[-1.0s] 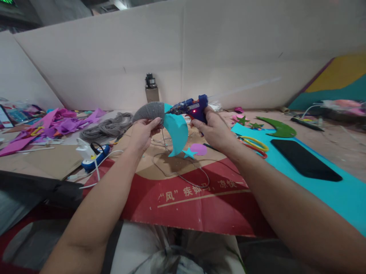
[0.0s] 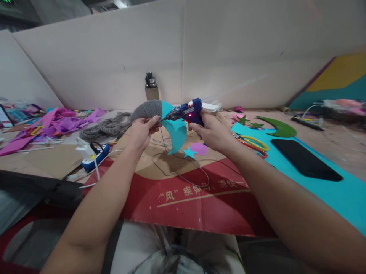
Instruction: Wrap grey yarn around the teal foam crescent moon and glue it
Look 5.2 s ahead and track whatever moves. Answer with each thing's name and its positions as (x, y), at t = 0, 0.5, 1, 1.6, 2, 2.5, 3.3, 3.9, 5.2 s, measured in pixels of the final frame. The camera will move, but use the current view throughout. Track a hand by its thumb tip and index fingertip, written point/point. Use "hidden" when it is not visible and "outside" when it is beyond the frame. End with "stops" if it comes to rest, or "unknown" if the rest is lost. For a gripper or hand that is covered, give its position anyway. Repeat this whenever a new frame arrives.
teal foam crescent moon half wrapped in grey yarn: (164, 110) (163, 110) (164, 111) (166, 112) (167, 113) (168, 114) (169, 115) (170, 116) (163, 110)
blue hot glue gun: (189, 112) (189, 112) (190, 111) (194, 107) (197, 106) (198, 104) (202, 102) (203, 101) (192, 110)
left hand: (159, 116)/(157, 119) (159, 116)/(157, 119) (160, 117)/(158, 119) (162, 118)/(159, 119) (163, 118)/(160, 119) (163, 119)/(161, 120) (164, 121)/(162, 121) (165, 121)/(162, 121) (160, 116)/(157, 118)
right hand: (190, 124)/(188, 116) (190, 125)/(192, 121) (192, 123)/(192, 120) (194, 120)/(193, 113) (196, 118)/(194, 111) (197, 117)/(195, 109) (199, 115)/(197, 107) (200, 113)/(199, 105) (191, 122)/(190, 115)

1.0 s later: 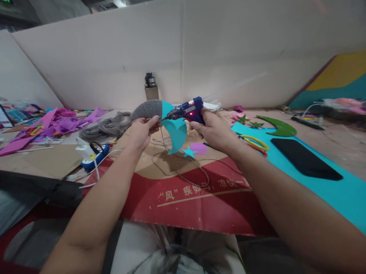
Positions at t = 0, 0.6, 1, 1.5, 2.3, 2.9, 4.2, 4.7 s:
teal foam crescent moon half wrapped in grey yarn: (164, 110) (166, 111) (167, 113) (168, 114) (169, 115) (170, 116) (163, 110) (162, 109)
blue hot glue gun: (190, 110) (194, 107) (196, 105) (198, 104) (201, 102) (203, 100) (191, 110) (190, 111)
right hand: (191, 123)/(192, 119) (193, 120)/(192, 113) (196, 118)/(194, 110) (197, 117)/(195, 109) (199, 114)/(197, 106) (200, 113)/(199, 105) (191, 121)/(190, 115) (190, 123)/(189, 115)

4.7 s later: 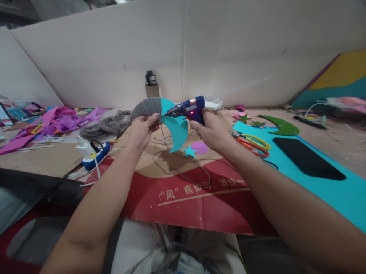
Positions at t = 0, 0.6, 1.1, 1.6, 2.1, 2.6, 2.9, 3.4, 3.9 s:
teal foam crescent moon half wrapped in grey yarn: (162, 107) (161, 107) (161, 107) (161, 107) (151, 104) (159, 104) (148, 99) (150, 96) (152, 103)
blue hot glue gun: (192, 109) (190, 110) (190, 111) (189, 111) (203, 115) (199, 124) (196, 130) stops
loose grey yarn strand: (178, 173) (178, 173) (178, 173) (178, 173) (178, 173) (178, 173) (155, 145) (160, 139) (177, 147)
left hand: (159, 114)/(157, 117) (159, 114)/(156, 117) (159, 113)/(156, 116) (159, 113)/(155, 116) (146, 108)/(143, 111) (153, 109)/(151, 111) (143, 105)/(142, 109) (144, 102)/(143, 107) (149, 108)/(146, 113)
right hand: (191, 121)/(190, 113) (190, 122)/(189, 115) (190, 123)/(189, 114) (189, 123)/(189, 117) (198, 118)/(199, 118) (183, 121)/(179, 122) (166, 138)/(155, 142) (159, 146)/(163, 130) (177, 131)/(175, 139)

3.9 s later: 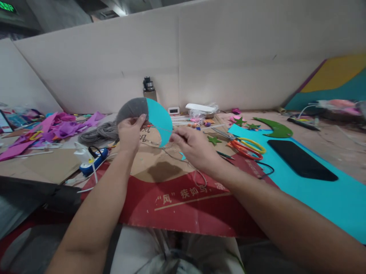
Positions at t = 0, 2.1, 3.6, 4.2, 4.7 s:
teal foam crescent moon half wrapped in grey yarn: (149, 110) hidden (175, 138) stops
loose grey yarn strand: (172, 152) (201, 155) stops
right hand: (173, 136)/(171, 144) (184, 129)/(186, 134) (183, 128)/(188, 133) (184, 128)/(189, 134) (185, 126)/(191, 131)

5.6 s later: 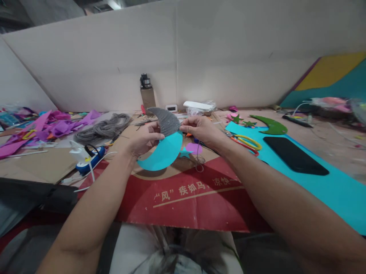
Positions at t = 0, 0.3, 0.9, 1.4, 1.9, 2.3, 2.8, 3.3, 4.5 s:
teal foam crescent moon half wrapped in grey yarn: (172, 135) (173, 133) (175, 133) (171, 139) (171, 138) (171, 137) (174, 139) (174, 138) (174, 142)
loose grey yarn strand: (198, 151) (198, 152) (199, 152) (197, 154) (196, 154) (196, 153) (196, 157) (196, 159) (197, 162)
left hand: (166, 138)/(170, 126) (164, 134)/(169, 128) (154, 124)/(154, 128) (173, 140)/(170, 139) (171, 141)/(171, 138) (172, 140)/(170, 139) (164, 121)/(166, 138) (172, 137)/(166, 142) (168, 127)/(167, 135)
right hand: (179, 128)/(181, 131) (181, 126)/(186, 129) (183, 125)/(188, 129) (177, 131)/(185, 135) (179, 130)/(188, 135) (179, 121)/(179, 133) (174, 134)/(176, 136) (175, 131)/(174, 135) (172, 137)/(173, 140)

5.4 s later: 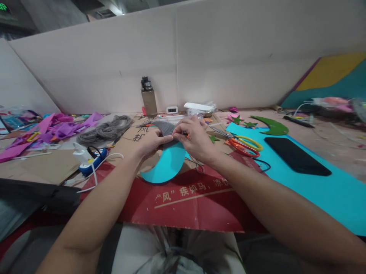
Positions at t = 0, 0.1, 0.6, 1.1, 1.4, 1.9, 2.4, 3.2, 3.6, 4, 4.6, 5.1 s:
teal foam crescent moon half wrapped in grey yarn: (173, 145) (173, 144) (163, 128) (171, 132) (173, 134) (173, 137) (173, 138) (175, 136) (173, 132) (172, 121) (171, 122) (168, 119)
loose grey yarn strand: (196, 163) (196, 162) (183, 158) (191, 158) (193, 163) (193, 165) (193, 165) (193, 165) (193, 165) (193, 165) (168, 145) (190, 142)
left hand: (176, 136)/(167, 137) (174, 133)/(167, 135) (158, 120)/(155, 125) (166, 124)/(165, 130) (171, 129)/(171, 132) (165, 122)/(168, 129) (163, 124)/(165, 123) (172, 131)/(171, 135) (168, 127)/(167, 131) (160, 118)/(171, 129) (166, 123)/(167, 123) (161, 121)/(162, 121)
right hand: (173, 133)/(176, 138) (175, 131)/(178, 137) (164, 150)/(169, 153) (179, 125)/(179, 123) (177, 127)/(182, 133) (176, 129)/(181, 134) (176, 129)/(180, 134) (176, 128)/(180, 132) (174, 131)/(175, 131) (184, 126)/(184, 128) (174, 136)/(175, 136) (179, 129)/(192, 111)

